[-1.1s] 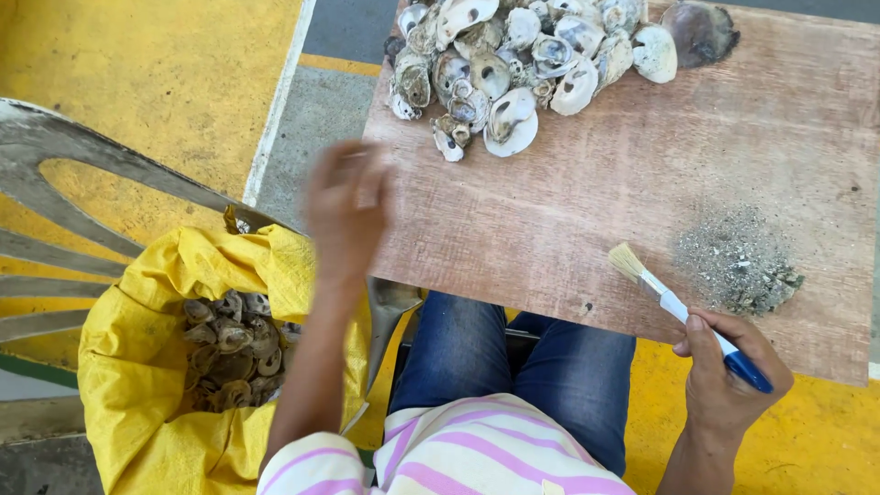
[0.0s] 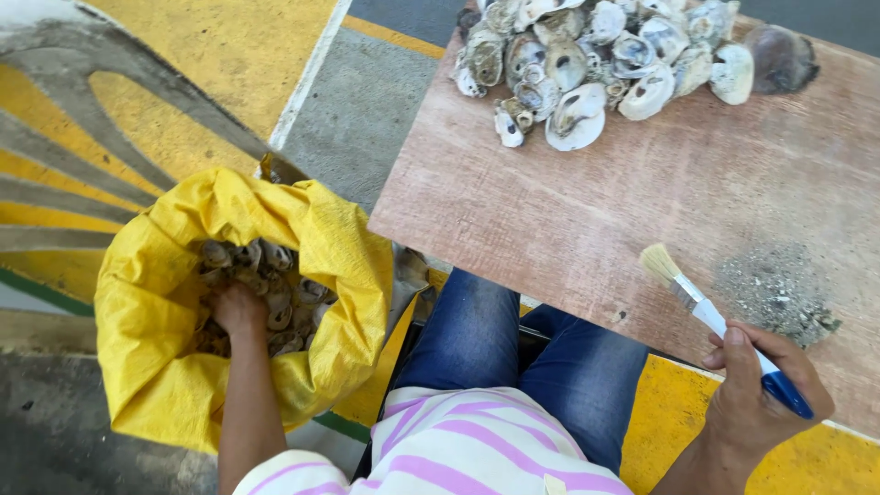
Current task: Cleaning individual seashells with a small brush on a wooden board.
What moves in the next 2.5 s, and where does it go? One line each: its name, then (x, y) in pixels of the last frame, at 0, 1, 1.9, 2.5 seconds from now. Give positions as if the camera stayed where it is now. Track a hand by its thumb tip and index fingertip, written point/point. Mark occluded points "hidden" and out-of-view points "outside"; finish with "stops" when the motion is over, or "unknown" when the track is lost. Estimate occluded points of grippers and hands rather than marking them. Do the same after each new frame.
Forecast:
small paintbrush with blue and white handle: (719, 325) (732, 312) (782, 326) (729, 288)
white oyster shell: hidden (392, 165) (649, 250) (665, 234)
left hand: (250, 292)/(245, 297) (392, 205)/(392, 194) (621, 255)/(648, 212) (644, 256)/(642, 218)
right hand: (733, 332)/(730, 328) (753, 331)/(749, 325) (793, 333)/(799, 329) (725, 294)/(735, 285)

